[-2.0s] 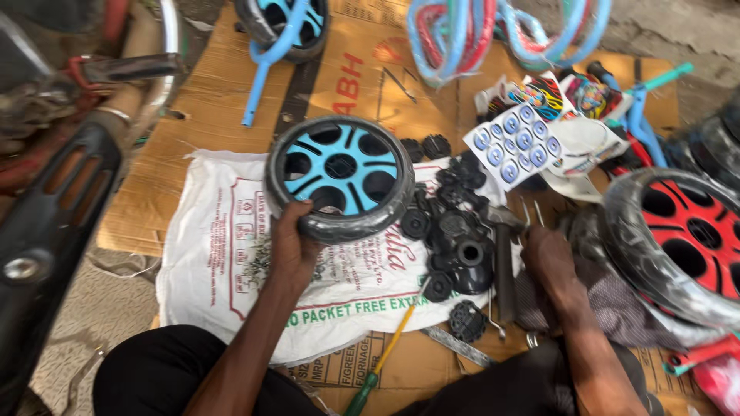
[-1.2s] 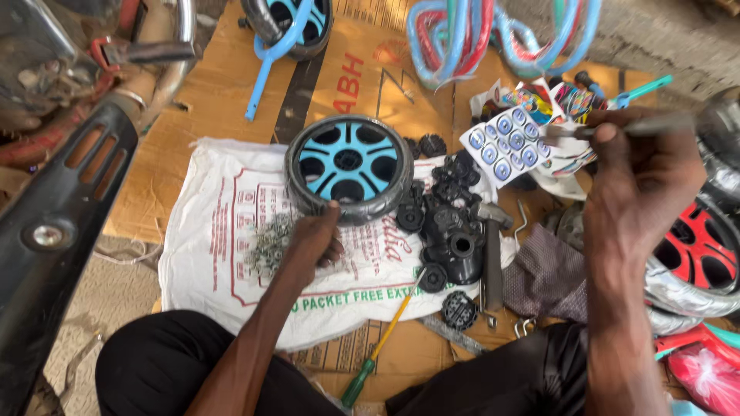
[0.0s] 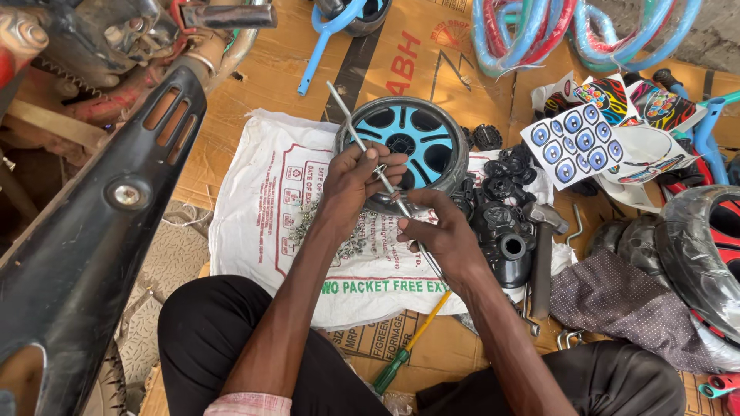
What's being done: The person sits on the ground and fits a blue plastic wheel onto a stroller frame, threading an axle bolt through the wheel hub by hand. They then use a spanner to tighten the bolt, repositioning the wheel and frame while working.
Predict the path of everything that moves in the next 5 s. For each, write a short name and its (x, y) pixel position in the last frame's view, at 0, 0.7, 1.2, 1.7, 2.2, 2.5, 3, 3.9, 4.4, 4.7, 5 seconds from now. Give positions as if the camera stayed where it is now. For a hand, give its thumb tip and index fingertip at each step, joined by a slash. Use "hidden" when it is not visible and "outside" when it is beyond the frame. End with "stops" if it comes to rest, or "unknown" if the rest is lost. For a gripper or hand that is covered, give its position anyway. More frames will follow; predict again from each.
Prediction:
right hand: (403, 221)/(407, 201) (406, 216)/(406, 211) (410, 213)/(407, 216) (408, 216)/(403, 200) (406, 203)/(399, 203) (404, 200)/(402, 196) (399, 213)/(397, 209) (404, 199)/(390, 213) (407, 207)/(395, 213) (391, 217)/(403, 208) (400, 210)/(391, 211)

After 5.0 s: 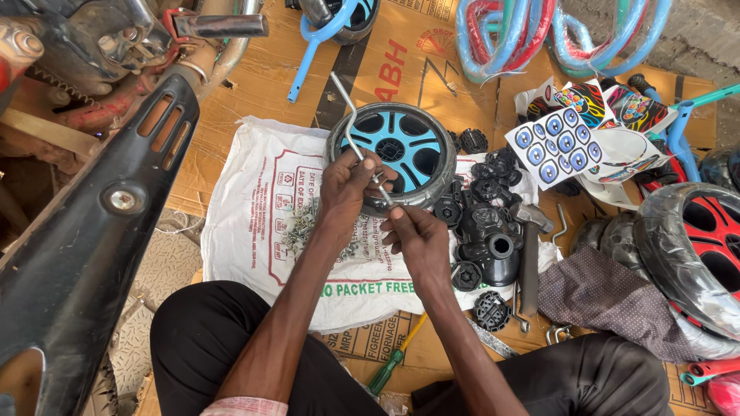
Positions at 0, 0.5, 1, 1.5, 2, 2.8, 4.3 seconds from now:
left hand: (373, 157)/(380, 165) (371, 155)/(379, 164) (372, 156)/(379, 165) (371, 156)/(378, 163) (376, 160)/(382, 168) (387, 167)/(391, 173) (387, 165)/(392, 170)
right hand: (391, 212)/(383, 214) (394, 208)/(389, 208) (390, 212)/(382, 215) (398, 210)/(385, 215) (392, 215)/(376, 220) (398, 219)/(380, 231) (388, 224)/(401, 222)

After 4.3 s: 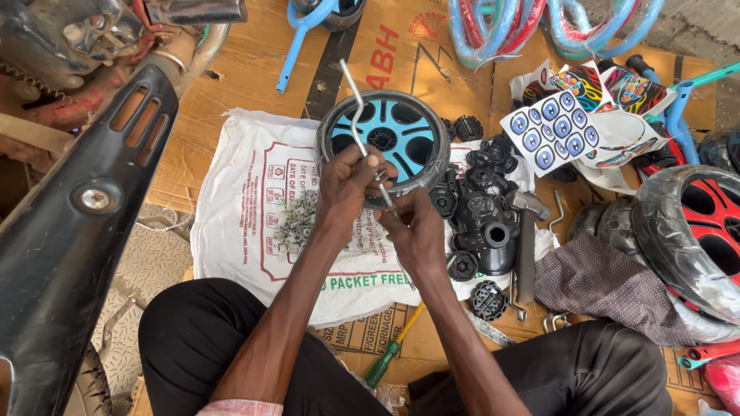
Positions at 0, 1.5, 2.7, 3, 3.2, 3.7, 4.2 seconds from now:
small metal bracket plate: (391, 209) (391, 207) (391, 211) (392, 208) (396, 208) (392, 224) (394, 217)
left hand: (378, 154)/(383, 159) (372, 151)/(379, 158) (370, 148)/(378, 156) (360, 143)/(369, 152) (363, 143)/(372, 152) (370, 150)/(379, 153) (363, 144)/(372, 152)
right hand: (382, 215)/(395, 213) (387, 212)/(396, 196) (394, 214)/(390, 214) (400, 207)/(386, 217) (405, 205)/(386, 220) (395, 229)/(391, 227) (396, 220)/(398, 213)

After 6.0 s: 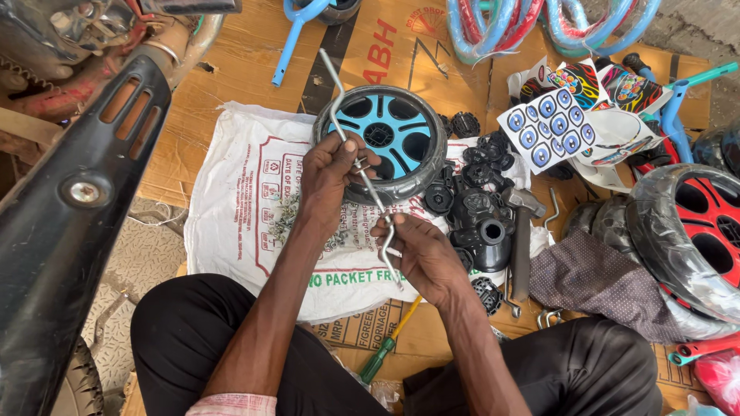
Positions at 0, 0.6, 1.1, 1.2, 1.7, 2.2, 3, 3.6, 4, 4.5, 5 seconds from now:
bent metal crank axle rod: (361, 168) (360, 167) (357, 162) (356, 162) (361, 165) (360, 165) (343, 164) (335, 164) (334, 164) (357, 170) (359, 170)
small metal bracket plate: (387, 217) (388, 216) (393, 221) (392, 222) (391, 232) (389, 237) (405, 250) (402, 262) (394, 258) (423, 250) hidden
left hand: (354, 139)/(365, 147) (355, 137)/(365, 146) (350, 134)/(360, 142) (349, 133)/(359, 142) (352, 135)/(362, 144) (351, 137)/(360, 144) (335, 137)/(344, 144) (326, 139)/(336, 144) (326, 139)/(337, 147) (350, 141)/(359, 147) (353, 145)/(363, 150)
right hand: (397, 217)/(384, 223) (395, 213)/(380, 227) (404, 218)/(380, 231) (399, 217)/(382, 231) (399, 227)/(390, 231) (381, 231)/(393, 239) (391, 248)/(402, 246) (390, 264)/(397, 261) (397, 258)/(406, 268) (433, 228)/(418, 229) (406, 232)/(387, 233)

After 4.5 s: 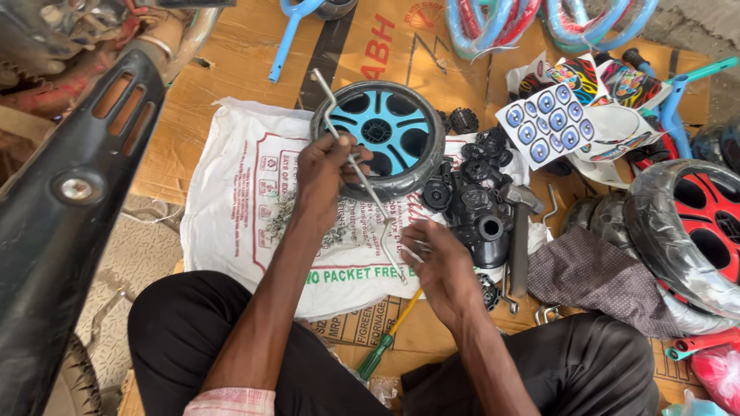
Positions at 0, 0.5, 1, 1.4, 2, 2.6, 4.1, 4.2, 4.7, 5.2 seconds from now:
black wheel with blue spokes: (378, 134) (378, 134) (378, 134) (378, 134) (378, 134) (378, 134) (378, 134) (378, 134) (375, 130) (422, 136)
bent metal crank axle rod: (355, 166) (357, 167) (353, 164) (339, 161) (330, 162) (392, 190) (488, 248) (492, 256) (451, 229) (465, 223)
small metal bracket plate: (421, 246) hidden hidden hidden hidden (418, 253) hidden (397, 254) stops
left hand: (348, 137)/(357, 144) (350, 141)/(360, 146) (341, 140)/(352, 143) (336, 134)/(343, 139) (320, 134)/(329, 140) (396, 158)/(409, 157) (465, 241)/(473, 224) (399, 159)/(375, 137) (360, 149)/(331, 151) (385, 175)/(364, 97)
right hand: (431, 225)/(416, 225) (404, 228)/(385, 229) (397, 234)/(380, 247) (395, 260)/(398, 259) (395, 271)/(402, 274) (427, 227)/(410, 239) (485, 285)/(472, 267) (478, 281)/(471, 265) (455, 271)/(451, 245) (491, 254)/(465, 252)

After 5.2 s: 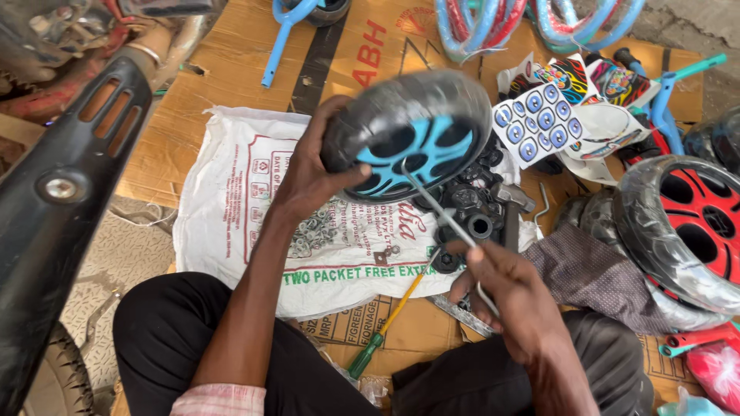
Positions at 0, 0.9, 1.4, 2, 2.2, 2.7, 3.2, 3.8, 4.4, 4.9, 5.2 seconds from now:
black wheel with blue spokes: (407, 136) (409, 157) (408, 155) (420, 144) (450, 138) (372, 159) (370, 160) (359, 160) (375, 168) stops
bent metal crank axle rod: (451, 222) (416, 182) (417, 180) (410, 118) (418, 109) (376, 133) (368, 128) (357, 129) (385, 134) (384, 132) (394, 134)
small metal bracket plate: (386, 254) (386, 254) (386, 254) (386, 254) (386, 254) (386, 254) (386, 260) (387, 187) (389, 52) (393, 51) (409, 55)
left hand: (371, 176)/(348, 99) (376, 175)/(357, 110) (379, 177)/(359, 109) (452, 218)/(479, 141) (433, 133)/(424, 63) (394, 117)/(388, 111) (391, 121)/(370, 120) (370, 126)/(349, 127) (397, 135)/(370, 139) (399, 133)/(374, 139) (406, 138)/(388, 136)
right hand: (475, 252)/(453, 250) (418, 207)/(421, 209) (421, 198)/(421, 200) (412, 205)/(416, 184) (404, 202)/(407, 182) (396, 202)/(398, 191) (382, 267)/(387, 259) (459, 208)/(463, 207) (407, 43)/(396, 33) (420, 81)/(427, 60) (426, 54)/(421, 39)

